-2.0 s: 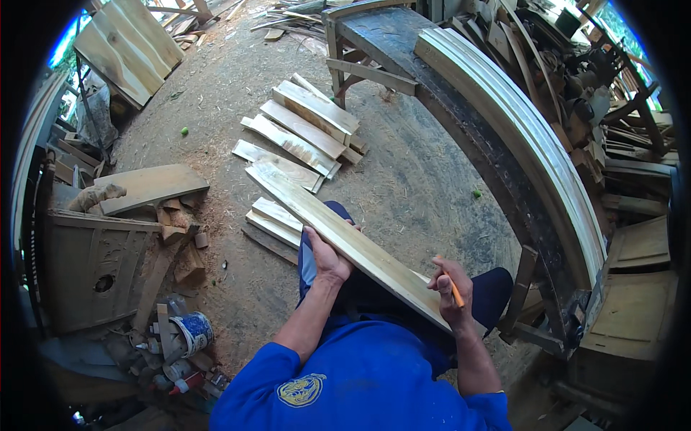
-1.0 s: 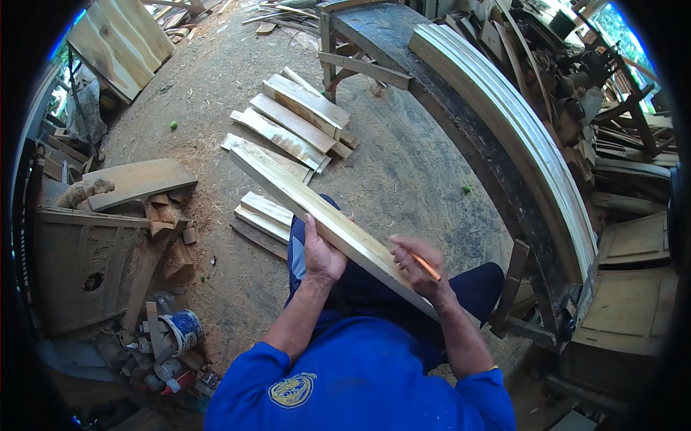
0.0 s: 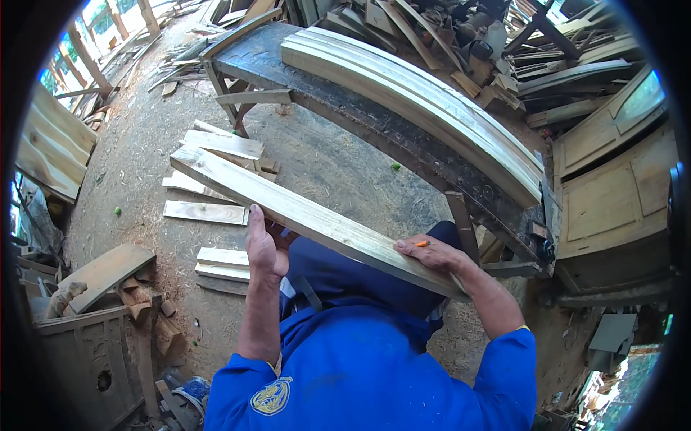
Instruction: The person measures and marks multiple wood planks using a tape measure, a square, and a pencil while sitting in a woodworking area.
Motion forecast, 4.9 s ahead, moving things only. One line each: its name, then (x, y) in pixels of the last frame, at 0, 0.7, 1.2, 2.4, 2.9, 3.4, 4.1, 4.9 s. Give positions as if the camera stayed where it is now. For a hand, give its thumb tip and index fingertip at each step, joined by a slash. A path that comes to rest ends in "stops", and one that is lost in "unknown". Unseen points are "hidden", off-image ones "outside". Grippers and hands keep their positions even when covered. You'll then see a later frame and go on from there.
orange pencil: (420, 244) (484, 227) (486, 168) (500, 129) (472, 108) (533, 60) (337, 266) (369, 233)
long pale wooden plank: (315, 223) (364, 148) (404, 119) (411, 118) stops
long pale wooden plank: (225, 256) (225, 256) (225, 256) (225, 256) (225, 256) (225, 256) (277, 265) (271, 237)
left hand: (253, 206)/(273, 198) (295, 146)/(290, 136) (377, 131)/(357, 98) (438, 94)/(430, 76) (444, 86)/(439, 87) (350, 151)/(352, 154) (308, 306)/(305, 299) (221, 255)/(247, 231)
right hand: (397, 244)/(401, 257) (453, 231)/(479, 213) (467, 170)/(488, 160) (488, 128)/(497, 116) (469, 107)/(470, 104) (517, 32)/(508, 25) (338, 280)/(333, 262) (368, 257)/(349, 257)

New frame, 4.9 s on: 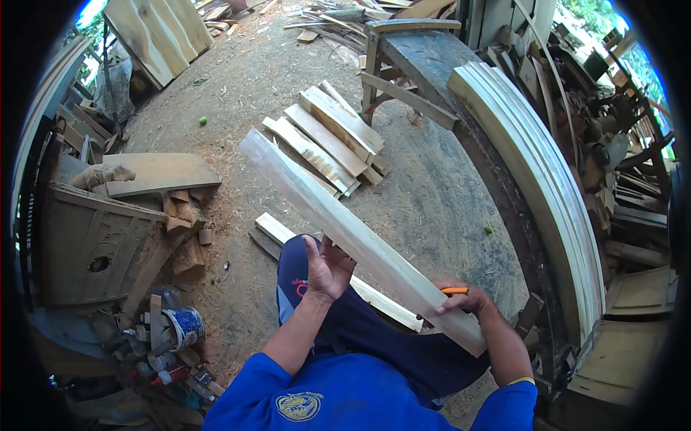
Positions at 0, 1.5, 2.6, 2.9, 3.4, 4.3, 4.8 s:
orange pencil: (453, 291) (408, 339) (603, 337) (586, 333) (561, 275) (455, 310) (463, 305)
long pale wooden plank: (356, 239) (377, 281) (573, 342) (551, 263) (526, 188) (538, 220) (538, 220)
long pale wooden plank with a knot: (354, 286) (354, 286) (354, 286) (354, 286) (295, 244) (323, 257) (344, 256)
left hand: (305, 235)/(342, 225) (299, 238)/(350, 222) (604, 255)/(588, 259) (368, 56)/(408, 66) (271, 224)/(273, 225) (318, 260)/(324, 237) (327, 251)/(335, 226)
right hand: (442, 313)/(422, 301) (400, 323)/(404, 322) (585, 346)/(596, 335) (576, 325)/(596, 311) (555, 259)/(573, 251) (448, 304)/(454, 294) (451, 308)/(462, 285)

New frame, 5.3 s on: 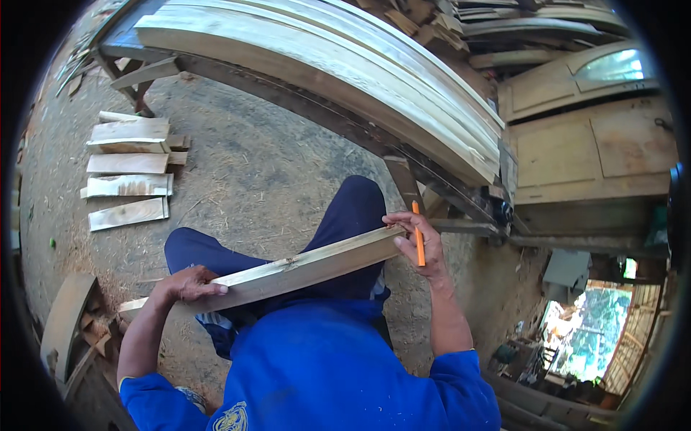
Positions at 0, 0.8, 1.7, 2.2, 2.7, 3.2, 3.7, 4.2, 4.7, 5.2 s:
orange pencil: (418, 234) (422, 273) (415, 270) (417, 304) (412, 280) (426, 284) (434, 279) (402, 261) (335, 245) (142, 251)
long pale wooden plank with a knot: (275, 278) (277, 263) (279, 245) (276, 275) (271, 273) (277, 255) (274, 257) (257, 118) (68, 110) (114, 77)
left hand: (228, 292)/(221, 290) (243, 266)/(239, 258) (250, 273)/(251, 233) (233, 278)/(231, 261) (232, 281)/(230, 266) (258, 271)/(241, 251) (256, 273)/(253, 242) (168, 261)/(196, 205) (70, 212)/(138, 142) (98, 216)/(158, 161)
right hand: (396, 245)/(397, 217) (409, 260)/(414, 249) (396, 264)/(407, 253) (399, 297)/(404, 292) (393, 275)/(399, 273) (431, 263)/(425, 249) (439, 264)/(433, 250) (403, 247)/(390, 234) (314, 229)/(309, 216) (99, 220)/(75, 220)

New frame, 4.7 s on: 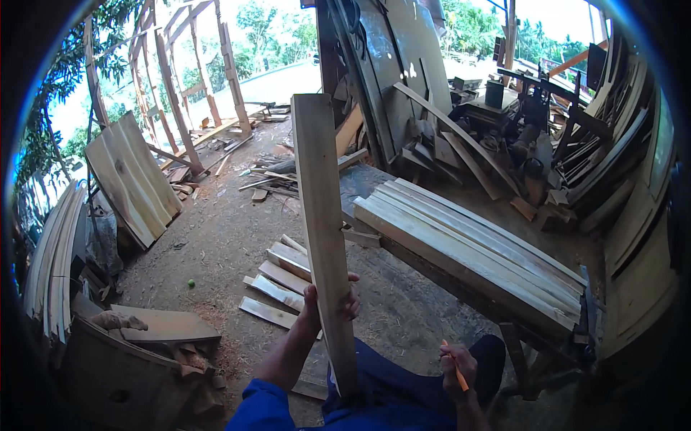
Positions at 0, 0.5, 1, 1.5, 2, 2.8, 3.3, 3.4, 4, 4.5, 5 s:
orange pencil: (457, 369) (376, 322) (386, 326) (397, 343) (387, 359) (423, 382) (426, 387) (426, 385) (445, 384) (490, 378) (509, 381)
long pale wooden plank with a knot: (325, 237) (351, 235) (353, 236) (337, 242) (325, 254) (304, 294) (302, 298) (304, 293) (331, 284) (381, 310) (403, 323)
left hand: (303, 287)/(358, 279) (320, 302)/(360, 295) (322, 304)/(362, 297) (313, 299)/(361, 298) (317, 263)/(345, 266) (271, 293)/(313, 267) (286, 306)/(322, 295) (290, 305)/(328, 297) (316, 304)/(364, 292) (315, 288)/(359, 272) (313, 295)/(352, 280)
right hand: (447, 356)/(446, 349) (352, 301)/(350, 292) (354, 313)/(361, 300) (379, 328)/(376, 321) (368, 359)/(373, 341) (402, 386)/(420, 363) (409, 389)/(426, 369) (408, 390)/(423, 369) (428, 384)/(449, 361) (464, 379)/(494, 354) (505, 373)/(517, 354)

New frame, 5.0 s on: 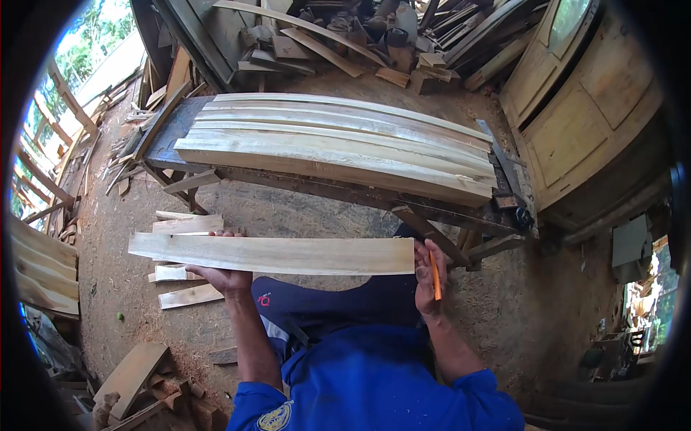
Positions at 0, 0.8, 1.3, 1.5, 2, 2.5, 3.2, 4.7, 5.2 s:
orange pencil: (435, 275) (364, 308) (390, 259) (399, 253) (510, 172) outside (329, 83) (460, 89) (503, 150)
long pale wooden plank with a knot: (275, 255) (239, 244) (254, 251) (272, 250) (363, 177) outside (324, 85) (352, 99) (352, 99)
left hand: (186, 267)/(210, 231) (197, 252)/(229, 216) (286, 252)/(286, 192) (316, 250)/(299, 185) (403, 344)/(413, 286) (354, 137)/(327, 106) (368, 144)/(336, 115) (354, 146)/(330, 121) (303, 185)/(281, 136)
right hand: (425, 269)/(432, 240) (332, 312)/(344, 279) (368, 248)/(364, 205) (367, 233)/(365, 202) (492, 113)/(466, 91) outside (322, 94)/(319, 77) (445, 94)/(444, 88) (498, 136)/(495, 133)

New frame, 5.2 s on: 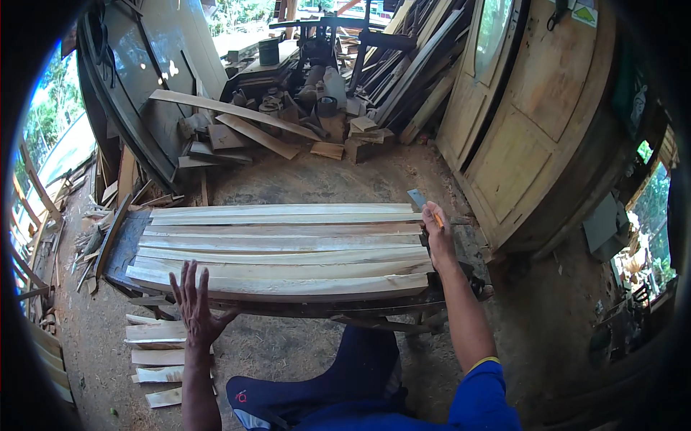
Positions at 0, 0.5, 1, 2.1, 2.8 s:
orange pencil: (437, 219) (430, 223) (430, 228) (424, 219) (340, 209)
left hand: (243, 309)/(212, 270) (233, 303)/(198, 276) (217, 321)/(192, 298) (231, 295)/(204, 271) (277, 287)/(252, 245)
right hand: (429, 208)/(427, 202) (420, 226)/(420, 211) (421, 224)/(422, 210) (418, 221)/(416, 205) (324, 233)/(330, 202)

